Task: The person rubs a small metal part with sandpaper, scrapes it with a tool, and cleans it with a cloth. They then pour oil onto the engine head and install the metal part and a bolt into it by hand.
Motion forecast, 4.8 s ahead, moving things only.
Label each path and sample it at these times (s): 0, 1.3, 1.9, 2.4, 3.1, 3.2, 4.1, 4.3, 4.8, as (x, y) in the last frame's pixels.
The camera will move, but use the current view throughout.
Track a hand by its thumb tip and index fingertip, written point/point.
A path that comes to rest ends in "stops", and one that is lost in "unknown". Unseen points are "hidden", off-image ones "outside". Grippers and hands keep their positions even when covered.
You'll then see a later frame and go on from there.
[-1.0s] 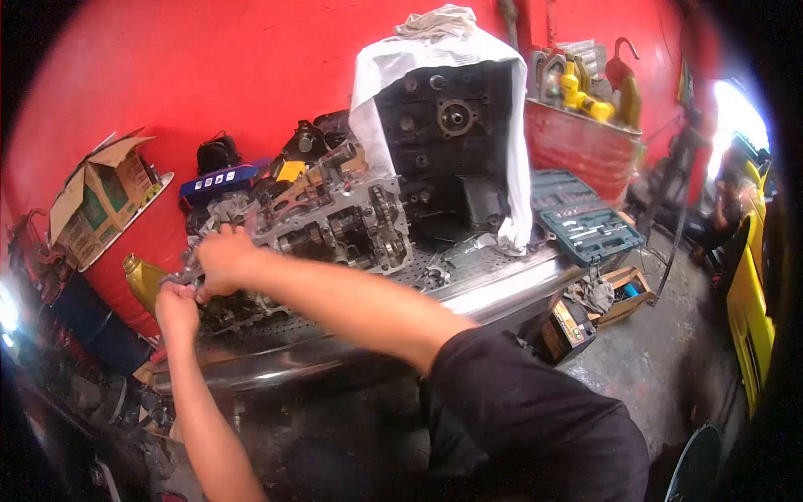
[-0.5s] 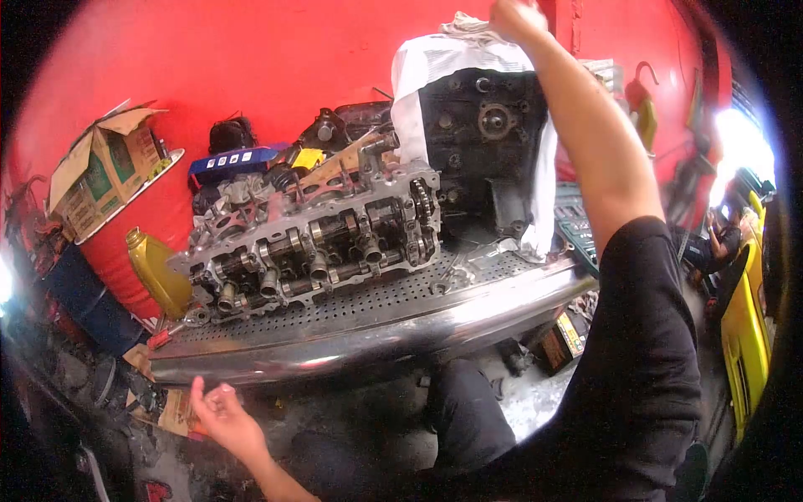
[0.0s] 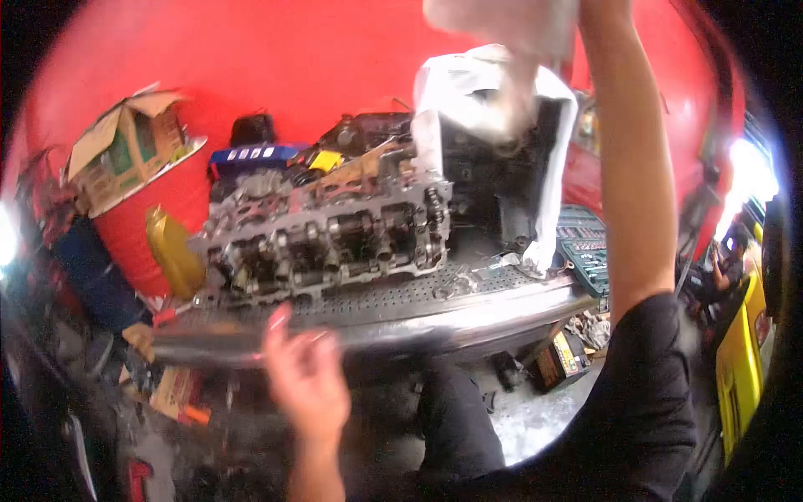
steel socket extension with socket: hidden hidden hidden hidden hidden hidden (216, 334) (220, 318) (234, 306)
left hand: (324, 340)/(284, 311) (186, 308)/(178, 292) (209, 298)/(198, 299) (213, 296)/(210, 296) (208, 304)/(201, 292) (213, 305)/(206, 290) (219, 354)/(207, 358) (223, 332)/(211, 334) (238, 330)/(228, 322)

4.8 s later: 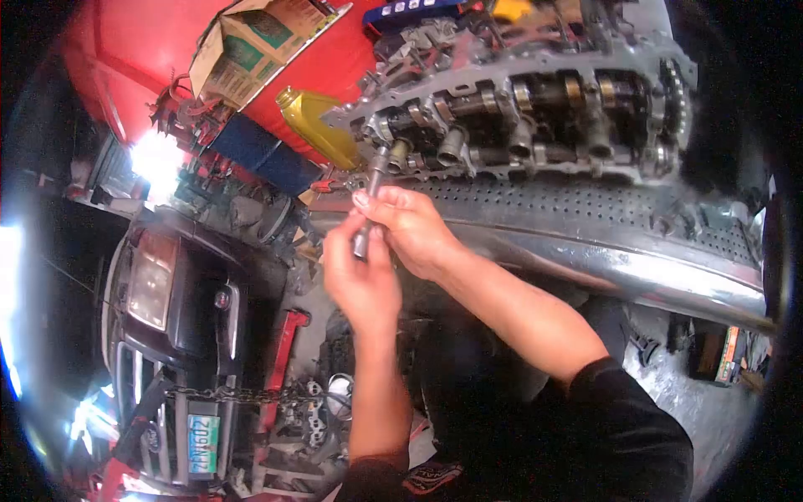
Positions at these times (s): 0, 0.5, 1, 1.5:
right hand: (360, 196)/(353, 205) (357, 202)/(353, 207) (367, 192)/(365, 201) (368, 186)/(360, 188)

